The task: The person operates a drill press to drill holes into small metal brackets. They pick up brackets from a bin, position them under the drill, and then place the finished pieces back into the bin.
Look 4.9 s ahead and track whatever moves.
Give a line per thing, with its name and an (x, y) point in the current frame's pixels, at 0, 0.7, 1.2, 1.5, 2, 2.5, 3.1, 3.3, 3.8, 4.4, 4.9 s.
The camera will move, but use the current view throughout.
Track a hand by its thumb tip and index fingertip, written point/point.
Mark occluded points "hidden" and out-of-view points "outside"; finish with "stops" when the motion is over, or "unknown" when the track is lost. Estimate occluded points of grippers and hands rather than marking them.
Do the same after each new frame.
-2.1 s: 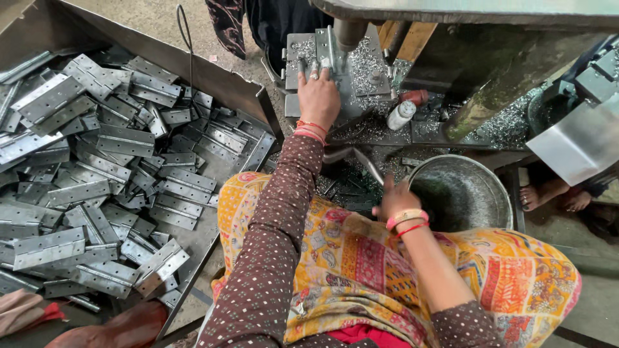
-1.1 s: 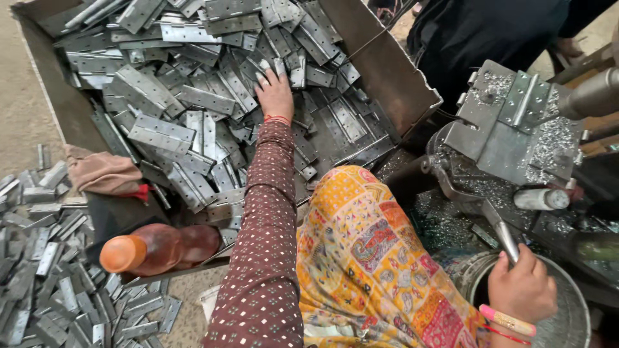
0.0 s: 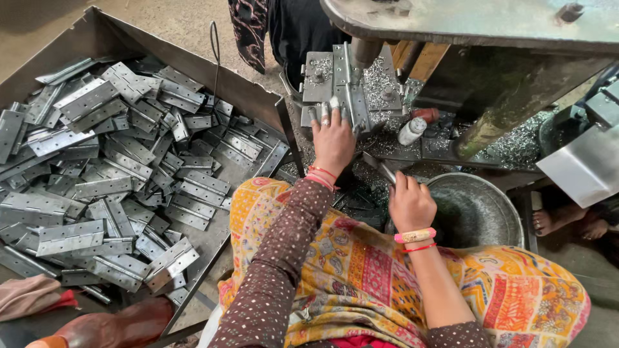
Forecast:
drill press feed lever: (375, 164) (378, 163) (376, 172) (371, 176) (374, 164) (376, 164) (374, 163) (371, 180) (374, 159) stops
steel hinge bracket: (350, 108) (352, 100) (348, 99) (346, 92) (343, 84) (347, 76) (344, 68) (342, 70) (347, 113) (335, 103) (345, 105)
left hand: (351, 130)/(344, 109) (361, 128)/(353, 118) (346, 122)/(342, 113) (348, 113)/(345, 107) (347, 113)/(344, 109) (349, 106)/(346, 105) (348, 98)/(344, 103) (343, 96)/(339, 101) (353, 146)/(348, 141) (337, 116)/(336, 109) (350, 132)/(342, 123)
right hand: (392, 188)/(399, 174) (393, 187)/(400, 173) (384, 211)/(401, 182) (379, 217)/(397, 189) (380, 209)/(399, 181) (382, 201)/(401, 180) (382, 203)/(400, 180) (375, 223)/(394, 186) (382, 176)/(401, 150) (378, 178)/(397, 153) (382, 183)/(394, 159)

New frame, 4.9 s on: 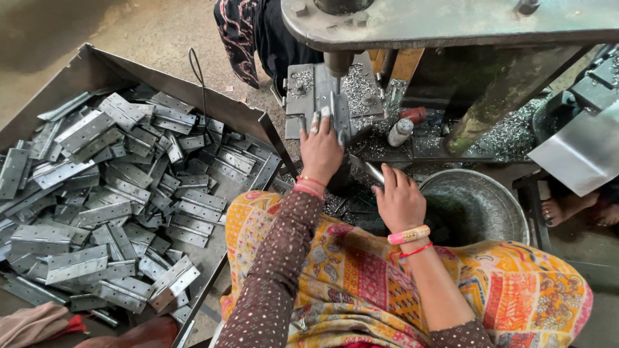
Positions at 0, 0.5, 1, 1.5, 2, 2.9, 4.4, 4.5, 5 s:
drill press feed lever: (367, 167) (365, 178) (365, 180) (364, 186) (365, 181) (382, 173) (368, 175) (367, 173) (365, 183)
steel hinge bracket: (333, 114) (328, 106) (326, 93) (326, 86) (326, 72) (326, 80) stops
steel hinge bracket: hidden hidden hidden hidden hidden (136, 181) (336, 126) (333, 116) (330, 112)
left hand: (339, 141)/(331, 132) (331, 132)/(327, 125) (328, 126)/(326, 118) (337, 114)/(335, 117) (330, 104)/(328, 107) (152, 179)/(141, 175) (343, 149)/(332, 137) (340, 139)/(331, 126) (332, 142)/(326, 129)
right hand: (375, 189)/(385, 165) (376, 226)/(393, 189) (371, 234)/(389, 195) (371, 233)/(389, 191) (376, 227)/(392, 188) (413, 204)/(416, 193) (383, 196)/(388, 181) (383, 197)/(388, 180) (373, 230)/(389, 199)

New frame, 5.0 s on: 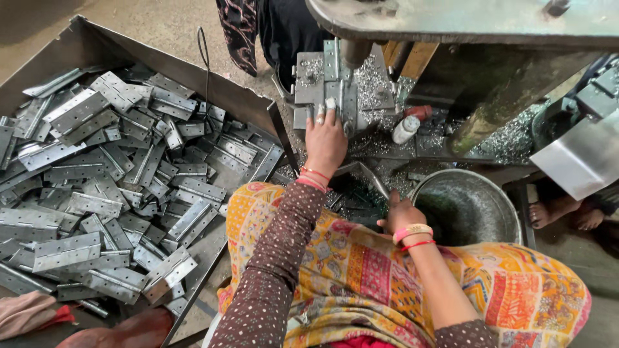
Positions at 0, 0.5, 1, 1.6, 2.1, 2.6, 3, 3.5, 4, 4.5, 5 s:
steel hinge bracket: (340, 102) (339, 89) (340, 87) (340, 86) (338, 71) (339, 104) (354, 122) (309, 93) (342, 105) (342, 100) (338, 100)
left hand: (341, 132)/(336, 119) (340, 117)/(336, 109) (340, 120)/(336, 112) (342, 114)/(340, 111) (337, 100)/(335, 102) (345, 139)/(344, 139) (347, 129)/(345, 121) (309, 114)/(300, 93) (350, 131)/(343, 122) (338, 134)/(337, 121) (337, 135)/(335, 130)
right hand: (379, 222)/(395, 192) (379, 225)/(397, 188) (379, 223)/(396, 186) (374, 230)/(395, 192) (377, 231)/(396, 188) (386, 188)/(400, 165) (386, 185)/(399, 164) (387, 185)/(396, 165) (387, 186)/(396, 169) (380, 222)/(398, 197) (375, 226)/(393, 194)

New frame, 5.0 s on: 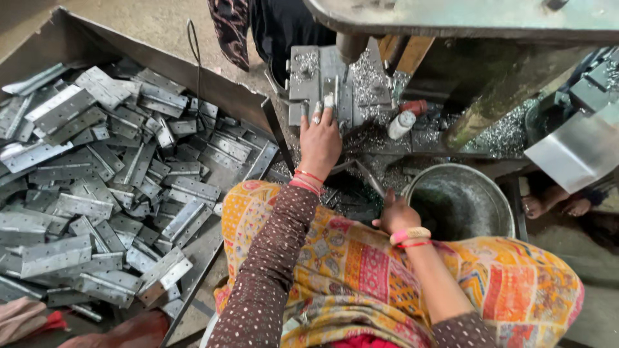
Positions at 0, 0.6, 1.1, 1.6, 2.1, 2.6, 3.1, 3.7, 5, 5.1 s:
drill press feed lever: (367, 174) (365, 175) (369, 168) (374, 178) (385, 165) (386, 169) (382, 171) (380, 167) (373, 171) (373, 161)
steel hinge bracket: (337, 96) (335, 87) (339, 66) (341, 64) (345, 72) (345, 72) (345, 72) (345, 72) hidden hidden
steel hinge bracket: (138, 163) (138, 163) (138, 163) (138, 163) (138, 163) (166, 179) (250, 112) (358, 117) (341, 92) (344, 80)
left hand: (335, 131)/(333, 126) (339, 119)/(335, 114) (338, 107)/(338, 104) (338, 98)/(336, 98) (203, 151)/(202, 146) (185, 188)/(179, 180) (245, 147)/(244, 125) (362, 143)/(348, 129) (340, 117)/(336, 113) (344, 108)/(341, 110)
right hand: (373, 222)/(391, 190) (375, 220)/(394, 190) (375, 218)/(394, 185) (379, 224)/(399, 186) (406, 190)/(415, 179) (408, 193)/(417, 184) (399, 195)/(406, 179) (394, 190)/(402, 176) (380, 210)/(399, 179) (381, 203)/(398, 179)

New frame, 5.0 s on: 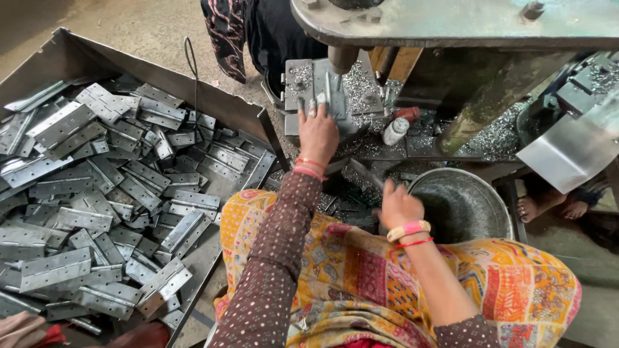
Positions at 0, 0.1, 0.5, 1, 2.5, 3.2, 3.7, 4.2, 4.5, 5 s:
drill press feed lever: (366, 172) (365, 162) (361, 173) (365, 179) (363, 166) (362, 179) (365, 174) (364, 170) (374, 188) (372, 169)
steel hinge bracket: (329, 95) (331, 84) (327, 80) (327, 69) (330, 108) (328, 95) (331, 85) (326, 72) (323, 74) (330, 79)
left hand: (331, 120)/(327, 116) (335, 111)/(332, 113) (328, 113)/(329, 107) (327, 100)/(325, 101) (332, 134)/(327, 122) (330, 118)/(326, 112) (335, 113)/(332, 109) (327, 106)/(325, 110) (330, 111)/(332, 116) (186, 230)/(186, 214)
right hand: (374, 211)/(391, 180) (374, 204)/(390, 180) (372, 217)/(388, 188) (374, 224)/(390, 188) (376, 198)/(386, 175) (371, 222)/(390, 188) (374, 217)/(390, 187) (373, 215)/(392, 184) (377, 228)/(393, 194) (394, 197)/(400, 181)

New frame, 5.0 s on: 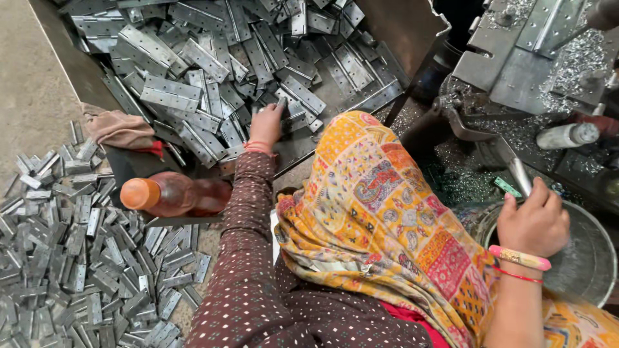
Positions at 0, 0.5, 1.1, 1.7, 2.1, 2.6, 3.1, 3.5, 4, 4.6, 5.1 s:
drill press feed lever: (509, 159) (512, 167) (511, 166) (492, 163) (495, 168) (484, 168) (481, 168) (482, 167) (507, 161) stops
steel hinge bracket: (280, 110) (392, 37) (529, 88) (559, 62) (553, 77) (557, 46) (568, 29) (576, 12) (553, 62) (544, 68) (546, 80)
left hand: (276, 116)/(282, 101) (344, 55)/(366, 27) (478, 103)/(478, 68) (499, 102)/(502, 83) (501, 109)/(505, 92) (505, 84)/(499, 83) (512, 83)/(503, 83) (513, 57)/(504, 62) (501, 111)/(494, 104) (513, 80)/(532, 57) (499, 110)/(496, 87)
right hand: (512, 200)/(536, 189) (506, 203)/(536, 187) (500, 198)/(531, 180) (473, 209)/(514, 192) (478, 214)/(516, 203) (458, 221)/(505, 196) (451, 219)/(498, 195) (456, 219)/(503, 195) (499, 191)/(548, 174) (503, 187)/(546, 171) (504, 188)/(536, 172)

